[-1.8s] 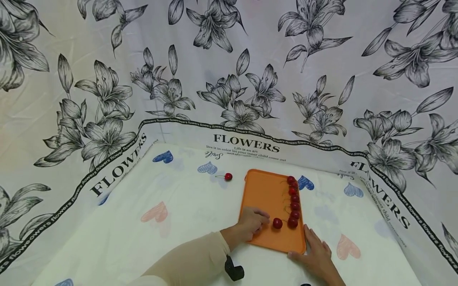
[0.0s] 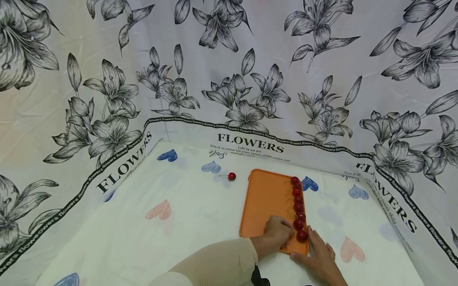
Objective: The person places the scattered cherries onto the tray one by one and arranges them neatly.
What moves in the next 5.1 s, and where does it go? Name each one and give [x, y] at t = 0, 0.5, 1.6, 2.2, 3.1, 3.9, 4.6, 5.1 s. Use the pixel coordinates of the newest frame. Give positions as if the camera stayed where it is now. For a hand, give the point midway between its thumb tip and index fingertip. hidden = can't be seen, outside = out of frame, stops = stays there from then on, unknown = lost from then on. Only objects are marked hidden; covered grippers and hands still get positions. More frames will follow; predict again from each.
red cherry with stem: [232, 176] [232, 176] [232, 176] [232, 176] [232, 176] [225, 186] [228, 185] [228, 180]
left hand: [289, 233] [285, 229] [240, 173] [222, 163] [219, 174] [218, 178] [218, 184] [217, 184]

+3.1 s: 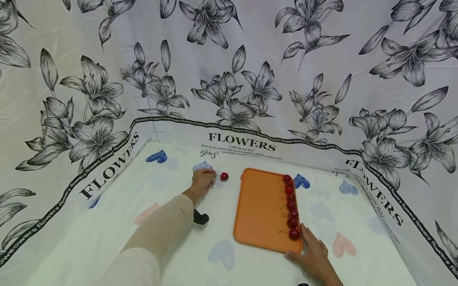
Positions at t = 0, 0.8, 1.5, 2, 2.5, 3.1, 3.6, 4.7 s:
red cherry with stem: [224, 176] [218, 187] [221, 186] [221, 181] [227, 185] [264, 224] [283, 245] [297, 245]
left hand: [211, 174] [210, 178] [210, 185] [210, 185] [215, 185] [252, 219] [271, 241] [283, 242]

